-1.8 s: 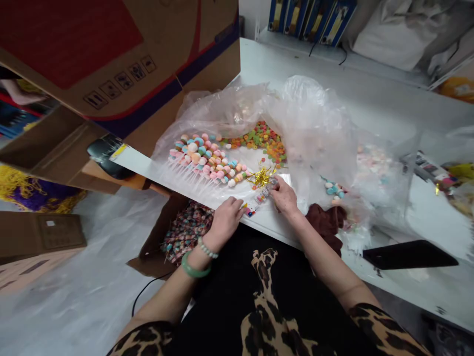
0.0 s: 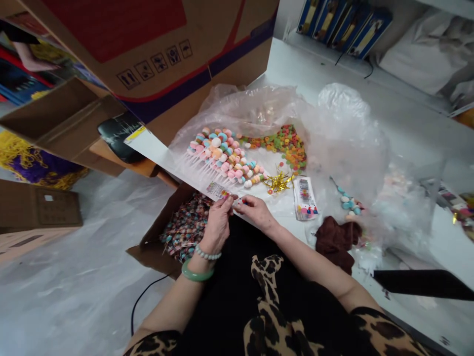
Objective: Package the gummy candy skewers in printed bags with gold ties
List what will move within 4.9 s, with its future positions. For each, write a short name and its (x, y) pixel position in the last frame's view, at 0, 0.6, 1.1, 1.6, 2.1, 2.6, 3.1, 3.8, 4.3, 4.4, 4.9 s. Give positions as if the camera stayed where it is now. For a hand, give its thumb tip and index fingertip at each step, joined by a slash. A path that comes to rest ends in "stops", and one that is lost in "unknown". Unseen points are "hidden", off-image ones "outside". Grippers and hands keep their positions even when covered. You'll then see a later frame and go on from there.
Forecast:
clear printed candy bag: (223, 196) (233, 195) (230, 200) (233, 195) (232, 205) (235, 209) (258, 195) (267, 201) (266, 204) (265, 205) (269, 208)
pastel gummy candy skewer: (255, 180) (255, 180) (255, 180) (255, 180) (254, 180) (268, 186) (281, 199) (279, 206) (277, 207) stops
left hand: (235, 197)/(235, 197) (232, 184)/(234, 190) (236, 192)/(234, 198) (237, 194)/(238, 192) (236, 200)/(233, 198) (235, 202)/(229, 201) (261, 199)/(264, 195) (270, 192)/(265, 190) (273, 195)/(270, 193) (272, 194)/(268, 193) (275, 195)/(272, 197)
right hand: (239, 201)/(241, 206) (245, 199)/(250, 206) (248, 192)/(249, 203) (268, 164)/(267, 165) (246, 195)/(243, 194) (277, 200)/(273, 196) (294, 215)/(293, 217) (295, 222)/(292, 226) (291, 223)/(288, 226) (291, 224)/(287, 226) (289, 225)/(284, 227)

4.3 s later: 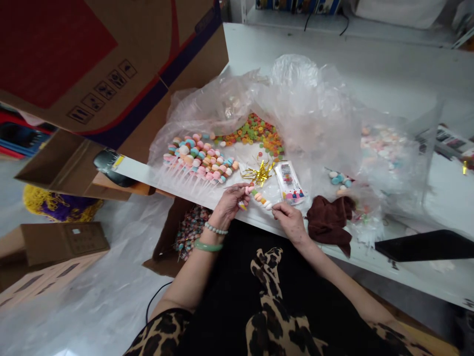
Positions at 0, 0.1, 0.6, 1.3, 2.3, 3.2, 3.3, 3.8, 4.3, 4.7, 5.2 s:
clear printed candy bag: (241, 199) (242, 199) (245, 201) (246, 199) (249, 205) (257, 197) (257, 196) (259, 195) (257, 194) (255, 190) (246, 182)
pastel gummy candy skewer: (259, 198) (258, 198) (259, 200) (259, 200) (249, 190) (275, 179) (279, 179) (270, 180) (261, 180) (267, 176) (265, 192)
left hand: (250, 188)/(250, 186) (249, 187)/(248, 186) (252, 188)/(253, 189) (253, 188)/(253, 190) (252, 182)/(256, 187) (248, 185)/(250, 192) (243, 184)/(243, 191) (251, 182)/(249, 189) (263, 189)/(259, 197) (252, 184)/(253, 187) (236, 180)/(242, 180)
right hand: (274, 211)/(272, 214) (274, 212)/(271, 214) (274, 213)/(271, 216) (272, 213)/(270, 216) (257, 208)/(258, 207) (273, 196)/(277, 198) (277, 196)/(280, 198) (270, 196)/(275, 199) (267, 196)/(271, 199) (274, 193)/(276, 195) (278, 207)/(277, 210)

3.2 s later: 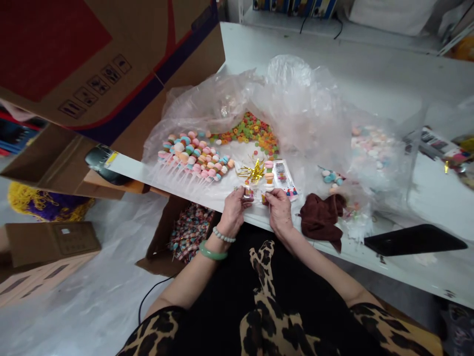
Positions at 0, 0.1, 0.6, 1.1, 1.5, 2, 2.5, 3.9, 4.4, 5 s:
clear printed candy bag: (252, 195) (251, 193) (253, 193) (251, 191) (250, 188) (241, 180) (236, 177) (243, 184) (245, 189) (246, 188)
pastel gummy candy skewer: (269, 177) (273, 176) (265, 178) (256, 177) (262, 174) (260, 189) (254, 194) stops
left hand: (243, 182)/(245, 189) (238, 181)/(238, 189) (245, 179)/(244, 187) (257, 186)/(254, 195) (247, 181)/(248, 185) (231, 177)/(237, 177) (243, 180)/(247, 182) (251, 183)/(253, 187) (245, 180)/(247, 183) (251, 184)/(248, 183)
right hand: (268, 193)/(271, 195) (271, 193)/(274, 196) (264, 193)/(269, 196) (261, 193)/(265, 196) (268, 190)/(270, 193) (272, 204)/(270, 207) (268, 208)/(267, 210) (260, 203)/(262, 206) (260, 199)/(264, 207) (261, 199)/(266, 208)

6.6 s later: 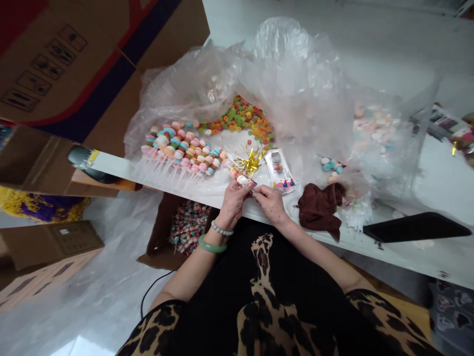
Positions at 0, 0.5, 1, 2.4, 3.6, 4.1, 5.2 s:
clear printed candy bag: (241, 179) (237, 180) (232, 179) (217, 166) (249, 183) (255, 195) (258, 189)
pastel gummy candy skewer: (241, 179) (237, 180) (232, 179) (217, 166) (249, 183) (255, 195) (258, 189)
gold twist tie: hidden hidden hidden (243, 152) (241, 200) (245, 211) (236, 212)
left hand: (255, 184)/(248, 179) (253, 185)/(252, 188) (247, 192)/(251, 196) (217, 184)/(219, 189) (246, 199)/(241, 206) (252, 212)/(246, 223) (238, 218)/(243, 211)
right hand: (254, 195)/(254, 197) (257, 200)/(248, 200) (243, 197)/(251, 208) (246, 156)/(244, 159) (246, 197)/(238, 197) (252, 216)/(256, 216) (240, 211)/(243, 219)

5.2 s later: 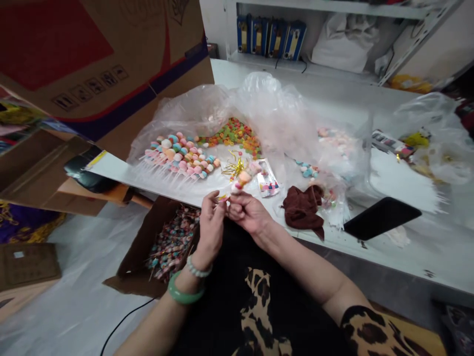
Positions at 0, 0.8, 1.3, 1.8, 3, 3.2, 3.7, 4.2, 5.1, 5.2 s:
clear printed candy bag: (244, 178) (182, 232) hidden hidden hidden hidden hidden hidden hidden hidden
pastel gummy candy skewer: (244, 178) (184, 232) hidden hidden hidden hidden hidden hidden hidden hidden
gold twist tie: (224, 199) (191, 227) hidden hidden hidden hidden hidden hidden hidden hidden
clear printed candy bag: (266, 178) (266, 178) (266, 178) (272, 175) (206, 190) (168, 188) (169, 191) (199, 189) (200, 176) (200, 177)
pastel gummy candy skewer: (210, 168) (210, 168) (210, 168) (210, 168) (210, 168) (210, 168) (206, 168) (230, 177) (230, 194) (232, 193)
left hand: (225, 201)/(231, 201) (193, 233)/(193, 236) (245, 210)/(246, 213) (259, 201)/(258, 205) (209, 184)/(207, 191) (173, 180)/(174, 190) (175, 187)/(173, 188) (202, 183)/(201, 189) (205, 174)/(207, 179) (205, 176)/(208, 180)
right hand: (228, 198)/(230, 206) (251, 202)/(248, 206) (275, 179)/(275, 178) (284, 175)/(281, 177) (224, 186)/(228, 195) (202, 181)/(203, 186) (190, 180)/(196, 180) (233, 199)/(234, 206) (253, 205)/(249, 209) (253, 204)/(249, 209)

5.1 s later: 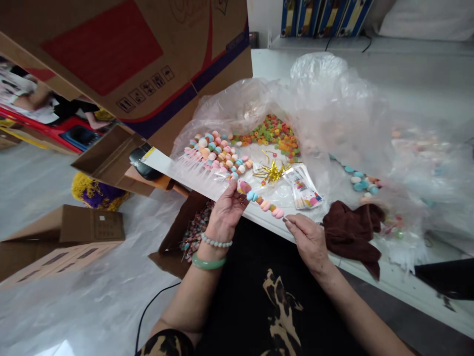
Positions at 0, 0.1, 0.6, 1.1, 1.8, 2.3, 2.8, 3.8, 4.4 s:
clear printed candy bag: (233, 180) (233, 180) (235, 184) (241, 191) (246, 189) (242, 193) (249, 195) (243, 195) (249, 190)
left hand: (237, 177)/(239, 184) (237, 179)/(240, 184) (238, 182)/(238, 184) (248, 189)/(251, 192) (250, 191)/(253, 197) (244, 188)/(250, 190) (252, 193)/(261, 198) (246, 188)/(257, 191) (255, 195)/(260, 192)
right hand: (288, 221)/(282, 225) (288, 220)/(283, 224) (290, 223)/(285, 219) (280, 223)/(277, 228) (279, 222)/(275, 222) (273, 220)/(272, 225) (272, 225)/(271, 228) (269, 224)/(265, 224) (272, 222)/(271, 225)

